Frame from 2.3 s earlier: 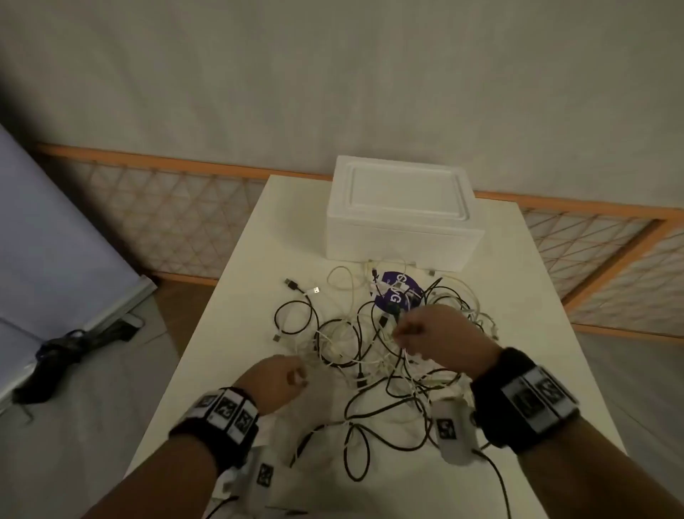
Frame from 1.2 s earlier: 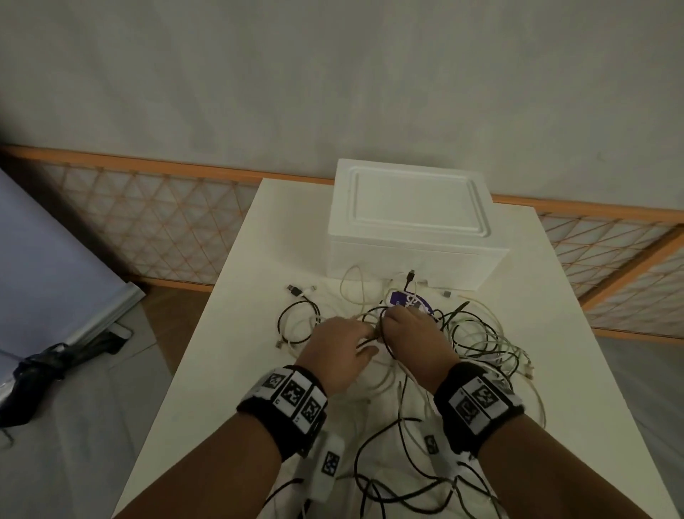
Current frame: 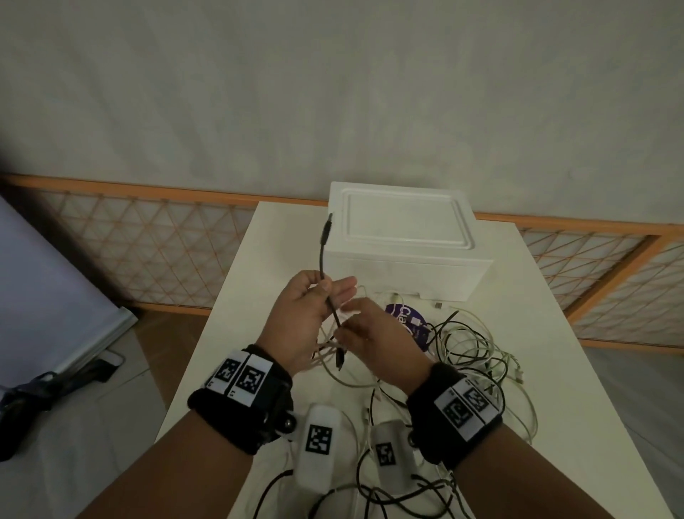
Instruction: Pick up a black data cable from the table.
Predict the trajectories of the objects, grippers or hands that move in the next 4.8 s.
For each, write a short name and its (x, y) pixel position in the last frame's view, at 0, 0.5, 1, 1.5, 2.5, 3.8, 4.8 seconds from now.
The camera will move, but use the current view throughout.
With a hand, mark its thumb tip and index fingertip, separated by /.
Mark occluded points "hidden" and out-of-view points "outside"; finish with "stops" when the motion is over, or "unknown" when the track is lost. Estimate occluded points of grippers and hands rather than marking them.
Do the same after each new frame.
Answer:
black USB cables: (332, 308) (332, 358) (332, 334) (335, 360) outside (335, 369) (329, 352)
left hand: (326, 280)/(333, 284) (335, 303)/(326, 304) (310, 286)/(312, 295) (262, 313)/(261, 327) (237, 465)/(224, 474) (304, 275)/(313, 302) (242, 245)/(265, 303)
right hand: (335, 328)/(336, 319) (356, 326)/(357, 331) (381, 326)/(388, 338) (420, 360)/(405, 337) (308, 513)/(307, 500) (348, 376)/(353, 351) (321, 333)/(331, 341)

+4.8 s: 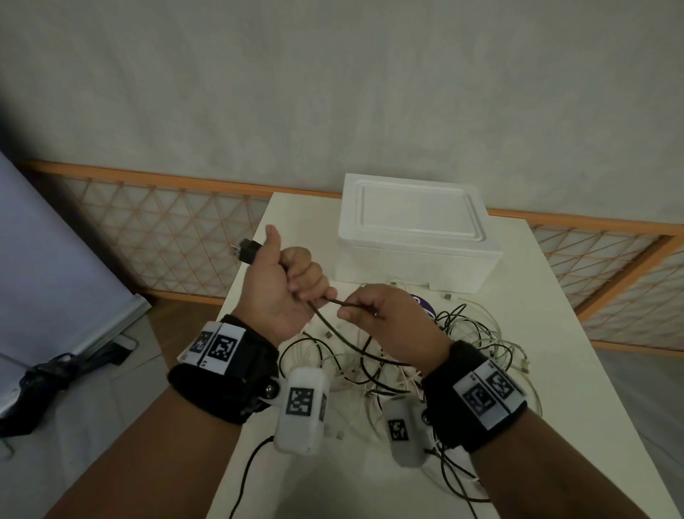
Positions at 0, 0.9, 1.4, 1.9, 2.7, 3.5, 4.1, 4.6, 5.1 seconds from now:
black USB cables: (342, 334) (300, 326) (331, 284) (363, 311) (336, 257) (331, 269) (329, 216) (377, 319) (376, 315)
tangle of white data cables: (433, 353) (410, 349) (424, 352) (390, 345) (421, 365) (421, 365) (421, 365) (378, 355) (386, 361)
left hand: (267, 224)/(288, 276) (258, 177)/(268, 201) (310, 205)/(335, 226) (360, 302)/(366, 304) (338, 216)/(345, 223) (338, 229)/(341, 232) (301, 150)/(320, 159) (369, 285)/(368, 282) (368, 271)/(369, 262)
right hand: (338, 309)/(346, 318) (383, 331)/(389, 349) (351, 332)/(353, 334) (372, 266)/(355, 266) (355, 348)/(356, 323) (350, 342)/(352, 322) (349, 334)/(352, 340) (367, 268)/(370, 280) (358, 288)/(354, 291)

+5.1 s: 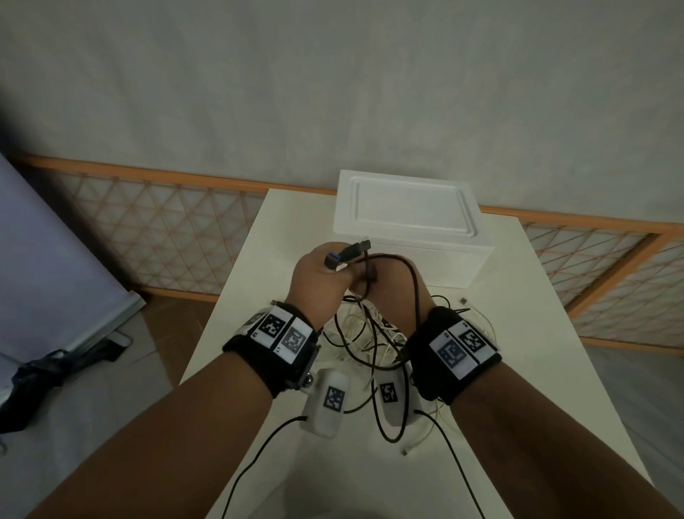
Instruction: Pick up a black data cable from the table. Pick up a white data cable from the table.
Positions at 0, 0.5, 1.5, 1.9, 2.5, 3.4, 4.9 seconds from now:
black USB cables: (369, 305) (308, 236) (357, 286) (325, 221) (300, 199) (392, 286) (279, 240)
tangle of white data cables: (374, 337) (400, 338) (366, 344) (397, 343) (391, 348) (400, 345) (408, 353)
left hand: (361, 262)/(362, 253) (285, 159)/(290, 170) (358, 282)/(348, 293) (322, 188)/(318, 205) (280, 136)/(286, 156) (384, 310)/(371, 303) (91, 199)/(100, 226)
right hand: (351, 280)/(348, 283) (360, 320)/(374, 330) (363, 296)/(376, 306) (371, 319)/(371, 325) (382, 326)/(372, 304) (393, 251)/(389, 261) (384, 221)/(392, 245)

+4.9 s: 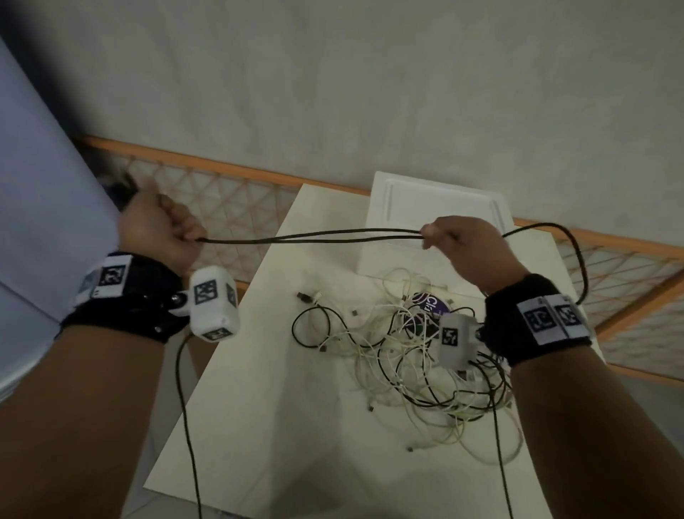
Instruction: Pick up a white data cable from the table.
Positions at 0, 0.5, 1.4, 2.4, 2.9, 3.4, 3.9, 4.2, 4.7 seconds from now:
black USB cables: (321, 235) (409, 365) (338, 331) (374, 356) (404, 379) (403, 362) (404, 315) (398, 309) (409, 297)
left hand: (156, 183)/(164, 209) (357, 298)/(359, 306) (342, 307)/(340, 316) (392, 303)/(389, 327) (400, 360)/(382, 390) (343, 340)/(329, 366) (353, 290)/(356, 318) (336, 259)/(335, 288) (375, 257)/(367, 272)
right hand: (422, 227)/(427, 251) (472, 312)/(467, 301) (339, 338)/(345, 346) (388, 333)/(394, 332) (412, 384)/(430, 381) (485, 394)/(509, 396) (443, 398)/(440, 360) (462, 386)/(485, 397) (480, 400)/(479, 409)

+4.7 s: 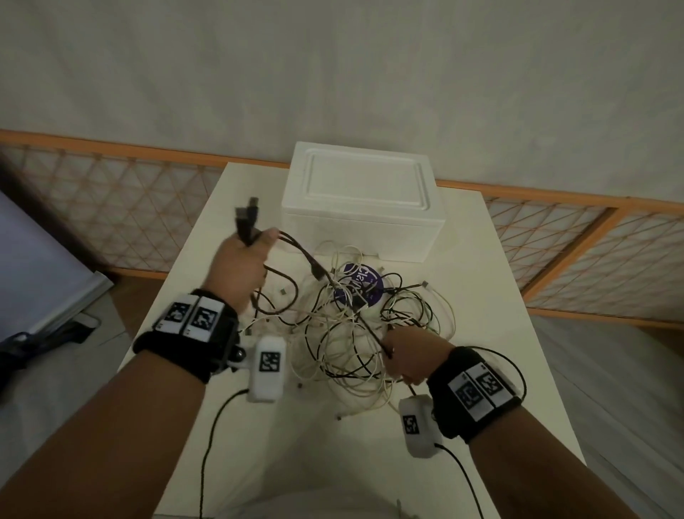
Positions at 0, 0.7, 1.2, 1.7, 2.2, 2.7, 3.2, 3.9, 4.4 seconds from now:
black USB cables: (315, 268) (299, 272) (314, 322) (304, 309) (321, 296) (354, 282) (402, 398) (297, 432) (264, 395)
left hand: (273, 229)/(265, 246) (191, 230)/(187, 251) (315, 258)/(304, 264) (251, 226)/(262, 271) (139, 243)/(158, 276) (167, 251)/(178, 284) (303, 339)/(290, 357) (219, 319)/(226, 336) (211, 326)/(216, 331)
right hand: (395, 361)/(395, 370) (464, 328)/(463, 328) (314, 324)/(304, 251) (325, 321)/(319, 311) (417, 293)/(419, 292) (472, 244)/(469, 244) (507, 363)/(500, 346) (264, 304)/(258, 306) (239, 320)/(241, 317)

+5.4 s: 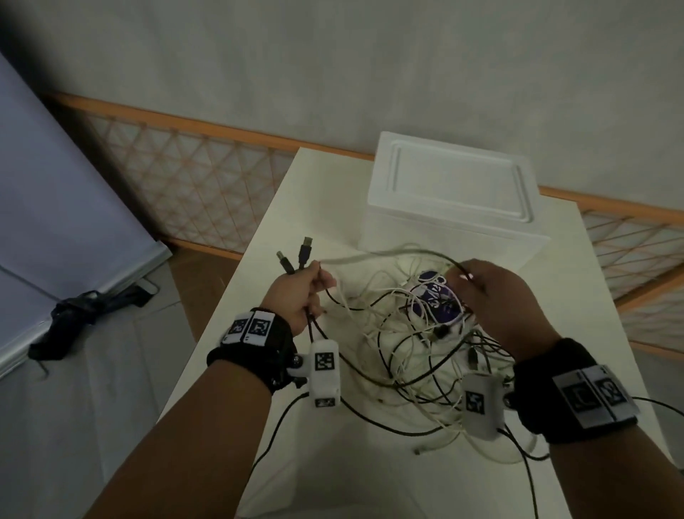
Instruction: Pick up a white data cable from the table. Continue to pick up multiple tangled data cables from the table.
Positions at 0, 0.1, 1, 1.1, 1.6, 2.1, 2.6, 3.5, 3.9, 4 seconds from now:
black USB cables: (369, 380) (376, 385) (351, 343) (351, 345) (350, 349) (340, 357) (332, 285) (399, 253) (396, 318) (394, 302)
thin black USB cable: (406, 251) (405, 214) (369, 296) (363, 308) (347, 301) (374, 274) (372, 250) (414, 172) (455, 199) (447, 195)
tangle of white data cables: (411, 342) (411, 342) (411, 342) (411, 342) (411, 342) (411, 342) (411, 342) (420, 355) (437, 320) (435, 320)
left hand: (315, 262)/(327, 280) (332, 257)/(343, 284) (257, 247)/(257, 273) (250, 239)/(257, 267) (298, 230)/(271, 266) (359, 272)/(358, 277) (316, 202)/(327, 209) (410, 169)/(417, 171) (435, 276)/(432, 266) (437, 259)/(433, 257)
right hand: (448, 274)/(448, 285) (439, 261)/(440, 278) (446, 305)/(441, 297) (435, 305)/(437, 293) (359, 292)/(349, 282) (370, 273)/(376, 274) (411, 294)/(415, 299) (413, 283)/(416, 293) (437, 220)/(437, 217) (449, 219)/(449, 213)

